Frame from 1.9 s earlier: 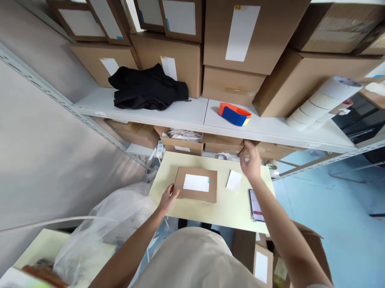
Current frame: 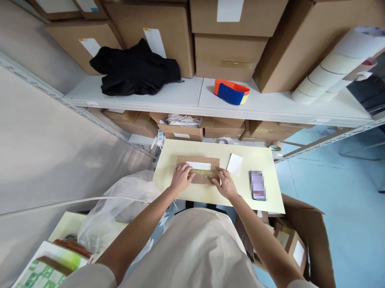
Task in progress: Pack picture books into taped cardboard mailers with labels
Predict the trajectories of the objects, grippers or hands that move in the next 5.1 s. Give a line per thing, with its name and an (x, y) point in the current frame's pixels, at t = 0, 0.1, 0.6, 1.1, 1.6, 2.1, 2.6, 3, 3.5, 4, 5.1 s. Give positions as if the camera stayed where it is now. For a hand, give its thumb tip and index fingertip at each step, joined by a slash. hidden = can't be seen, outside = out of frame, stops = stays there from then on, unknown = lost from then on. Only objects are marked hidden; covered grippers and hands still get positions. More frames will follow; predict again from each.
white label sheet: (235, 164) (235, 164) (235, 164) (235, 164) (237, 162) (234, 161) (234, 161) (229, 155) (230, 144) (225, 154) (172, 177)
left hand: (193, 174)/(194, 169) (196, 171)/(196, 167) (228, 161)/(227, 159) (232, 158)/(230, 156) (237, 159)/(237, 160) (240, 150)/(245, 148) (239, 154)/(237, 157) (237, 151)/(235, 155) (237, 137)/(234, 138) (216, 163)/(215, 163) (173, 195)/(175, 198)
right hand: (214, 179)/(213, 171) (221, 176)/(219, 169) (235, 171)/(232, 163) (236, 174)/(232, 167) (240, 160)/(239, 158) (238, 155)/(237, 160) (238, 157)/(236, 161) (237, 157)/(235, 158) (236, 157)/(244, 151) (233, 157)/(247, 147) (173, 200)/(173, 196)

